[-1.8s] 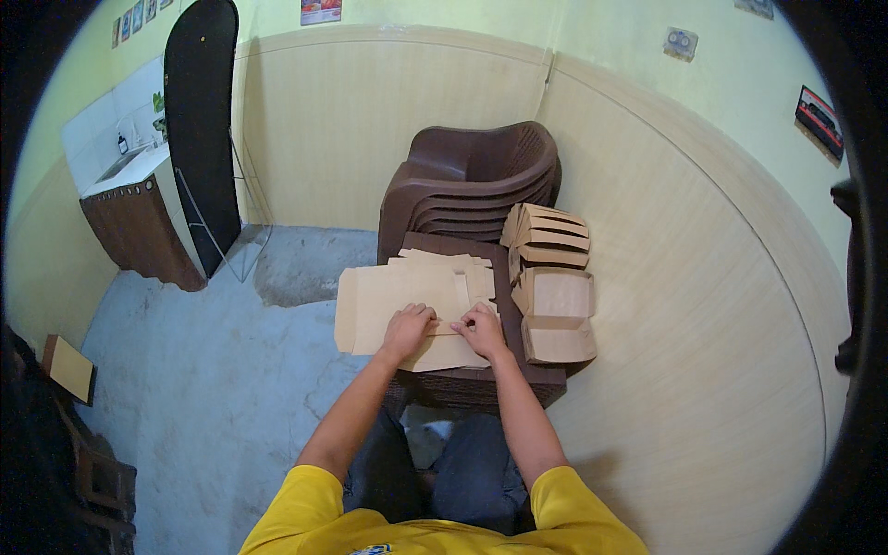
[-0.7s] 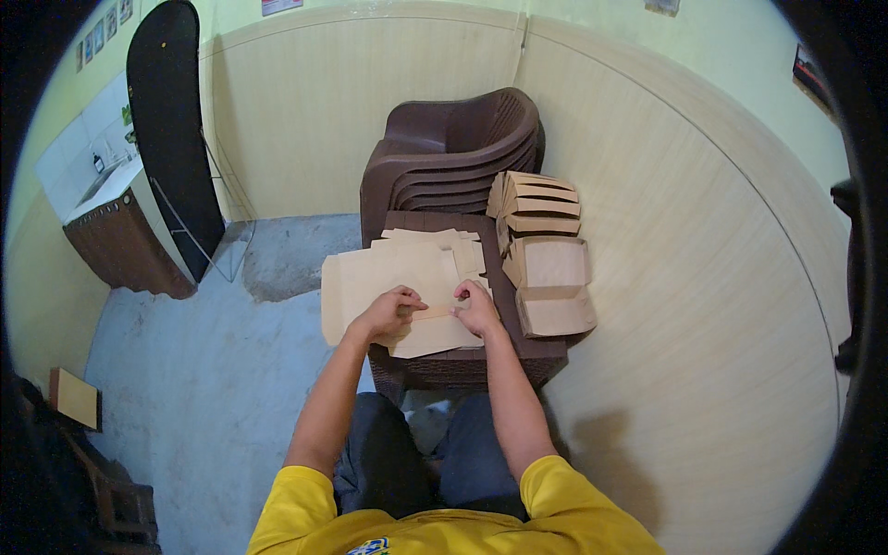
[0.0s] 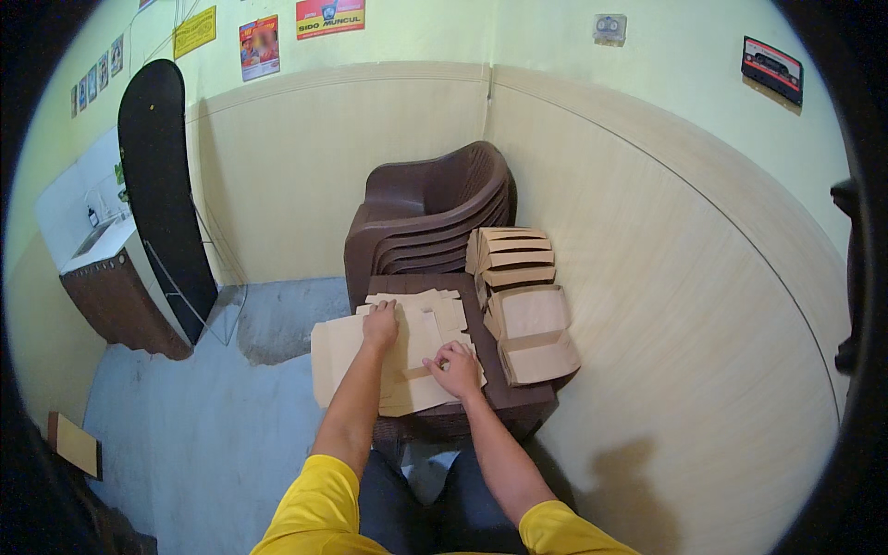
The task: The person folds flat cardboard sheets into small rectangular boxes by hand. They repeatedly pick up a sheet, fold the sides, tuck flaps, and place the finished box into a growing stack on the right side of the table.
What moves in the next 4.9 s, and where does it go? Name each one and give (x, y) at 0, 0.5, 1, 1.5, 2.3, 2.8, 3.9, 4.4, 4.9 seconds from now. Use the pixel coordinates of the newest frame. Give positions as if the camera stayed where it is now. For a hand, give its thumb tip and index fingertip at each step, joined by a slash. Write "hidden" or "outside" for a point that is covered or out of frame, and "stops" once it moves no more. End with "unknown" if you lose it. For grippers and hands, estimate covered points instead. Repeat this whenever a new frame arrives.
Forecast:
flat brown cardboard box blank: (394, 352) (388, 351) (369, 351) (367, 349) (363, 350) (395, 360) (391, 345) (391, 341) (394, 352)
left hand: (394, 322)/(393, 301) (394, 327)/(390, 309) (408, 335)/(408, 324) (409, 339)/(404, 324) (411, 340)/(390, 322) (416, 330)/(406, 314) (412, 369)/(396, 362) (398, 356)/(388, 342) (394, 337)/(391, 309)
right hand: (425, 362)/(439, 366) (424, 363)/(438, 367) (426, 363)/(438, 365) (405, 330)/(403, 310) (422, 335)/(429, 307) (428, 369)/(431, 332) (404, 382)/(412, 359) (410, 378)/(411, 351) (413, 384)/(409, 357)

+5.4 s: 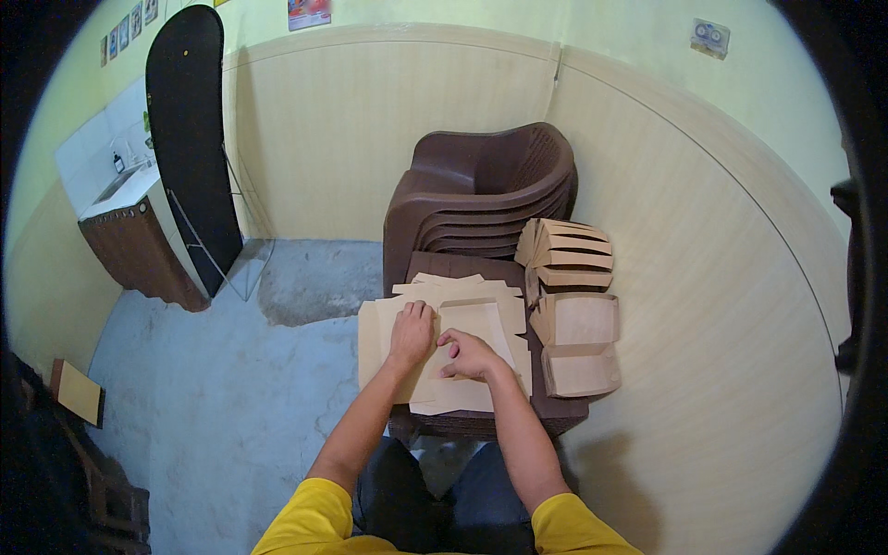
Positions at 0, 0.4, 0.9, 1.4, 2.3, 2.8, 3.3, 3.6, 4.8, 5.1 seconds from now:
left hand: (431, 325)/(431, 308) (426, 311)/(422, 302) (428, 312)/(425, 307) (430, 330)/(431, 318) (415, 383)/(415, 347) (409, 381)/(414, 368) (406, 362)/(392, 338) (399, 371)/(353, 342) (483, 418)/(475, 391) (429, 412)/(441, 382)
right hand: (441, 378)/(441, 346) (442, 378)/(440, 346) (442, 378)/(439, 346) (440, 378)/(439, 345) (440, 375)/(439, 344) (442, 372)/(437, 367) (404, 380)/(438, 356) (410, 379)/(437, 362) (473, 346)/(472, 337) (481, 368)/(476, 345)

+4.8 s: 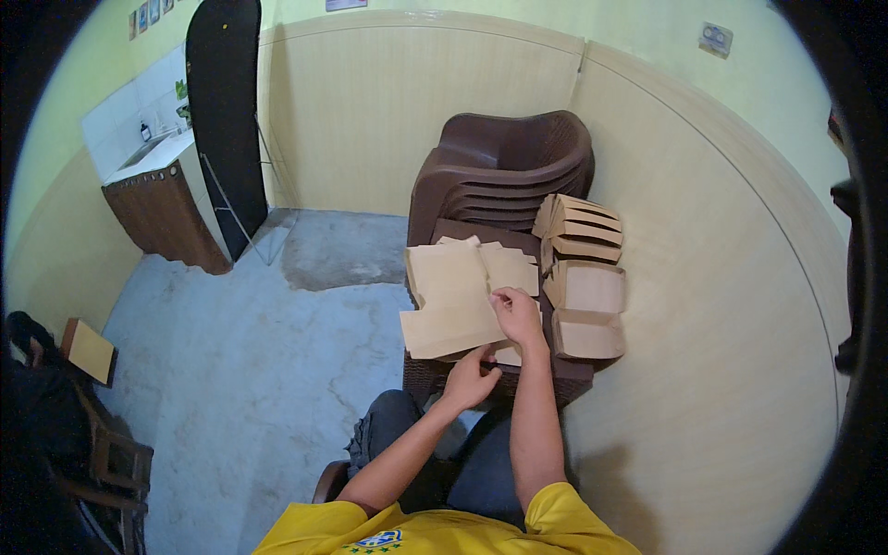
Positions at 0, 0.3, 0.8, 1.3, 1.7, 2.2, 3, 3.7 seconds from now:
flat brown cardboard box blank: (452, 300) (454, 297) (445, 289) (420, 295) (410, 298) (409, 301) (433, 313) (422, 312)
left hand: (495, 373)/(488, 348) (444, 362)/(458, 334) (439, 345)/(443, 326) (464, 321)/(455, 309) (451, 315)/(464, 299) (451, 321)/(461, 306) (453, 344)/(453, 271) (456, 341)/(439, 270)
right hand: (489, 304)/(489, 297) (495, 328)/(492, 306) (452, 359)/(455, 335) (481, 326)/(488, 320) (462, 320)/(488, 293) (475, 308)/(496, 287) (478, 322)/(485, 310) (455, 334)/(469, 304)

